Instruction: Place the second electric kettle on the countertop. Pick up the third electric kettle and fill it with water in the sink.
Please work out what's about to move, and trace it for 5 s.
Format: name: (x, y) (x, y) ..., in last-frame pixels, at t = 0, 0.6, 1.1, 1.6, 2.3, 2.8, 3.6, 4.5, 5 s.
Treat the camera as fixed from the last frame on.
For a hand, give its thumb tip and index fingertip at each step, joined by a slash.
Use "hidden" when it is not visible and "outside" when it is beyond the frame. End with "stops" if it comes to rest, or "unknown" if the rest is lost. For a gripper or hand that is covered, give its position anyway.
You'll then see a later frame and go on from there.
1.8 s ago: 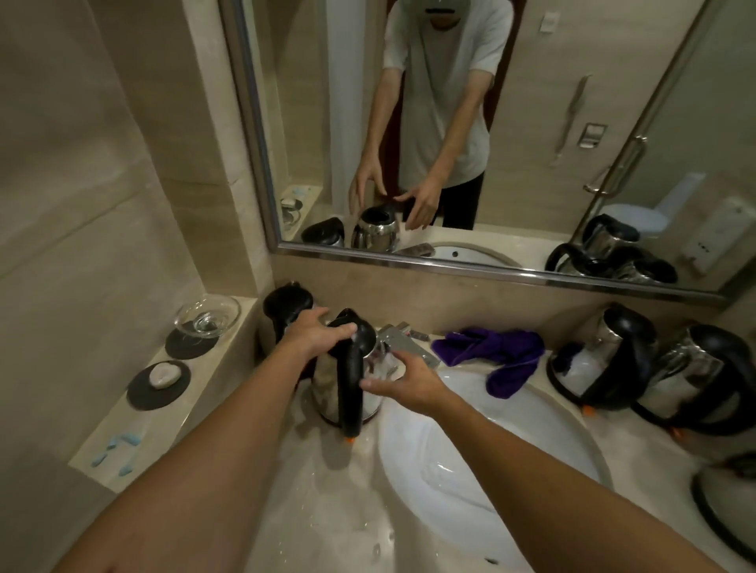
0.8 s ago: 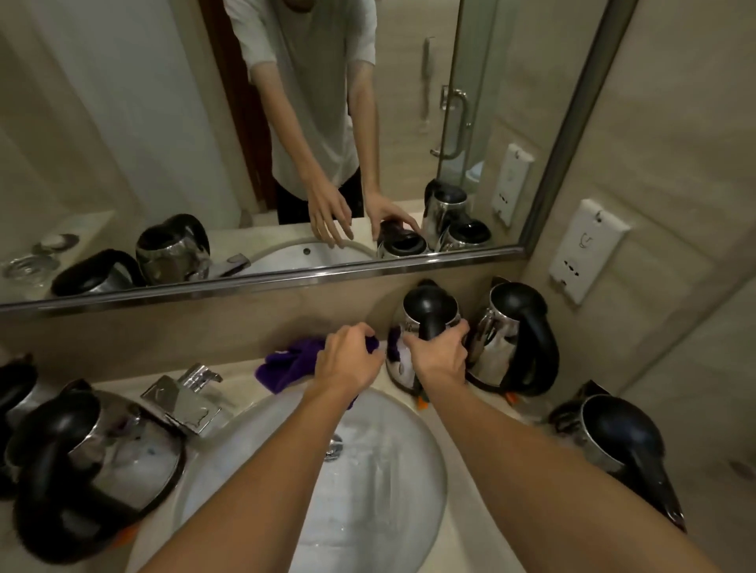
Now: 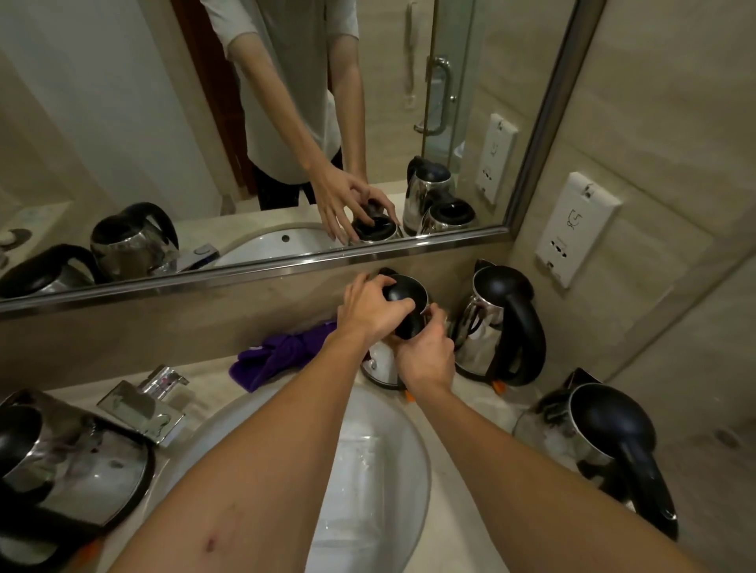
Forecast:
steel electric kettle with black handle: (396, 333) (401, 333) (313, 411) (235, 492) (221, 478) (219, 476) (216, 478) stops
chrome faucet handle: (164, 380) (164, 380) (164, 380) (164, 380) (176, 378) (181, 373) (181, 371) (179, 371) (171, 378)
left hand: (411, 304)/(394, 278) (417, 352)/(411, 284) (191, 406)/(195, 364) (143, 427)/(148, 389) (189, 374)/(179, 341) (194, 368)/(178, 342) (197, 366)/(171, 347) (196, 364)/(170, 346) (154, 333)/(136, 327)
right hand: (389, 331)/(431, 305) (390, 335)/(422, 309) (320, 426)/(334, 378) (234, 509)/(246, 443) (228, 478)/(225, 434) (229, 478)/(222, 434) (228, 476)/(221, 437) (230, 477)/(220, 436) (226, 478)/(215, 437)

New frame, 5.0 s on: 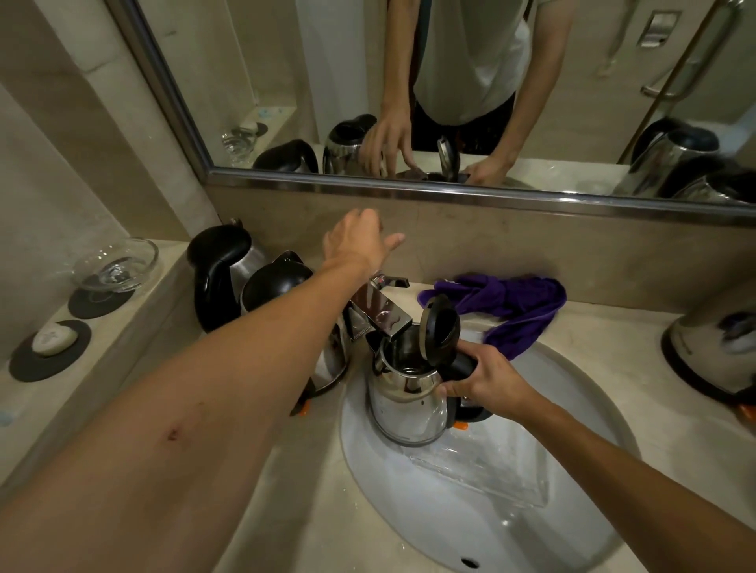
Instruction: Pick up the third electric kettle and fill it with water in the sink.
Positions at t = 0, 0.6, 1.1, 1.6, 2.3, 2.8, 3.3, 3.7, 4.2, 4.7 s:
left hand: (402, 232)/(381, 224) (371, 415)/(368, 421) (350, 452)/(304, 415) stops

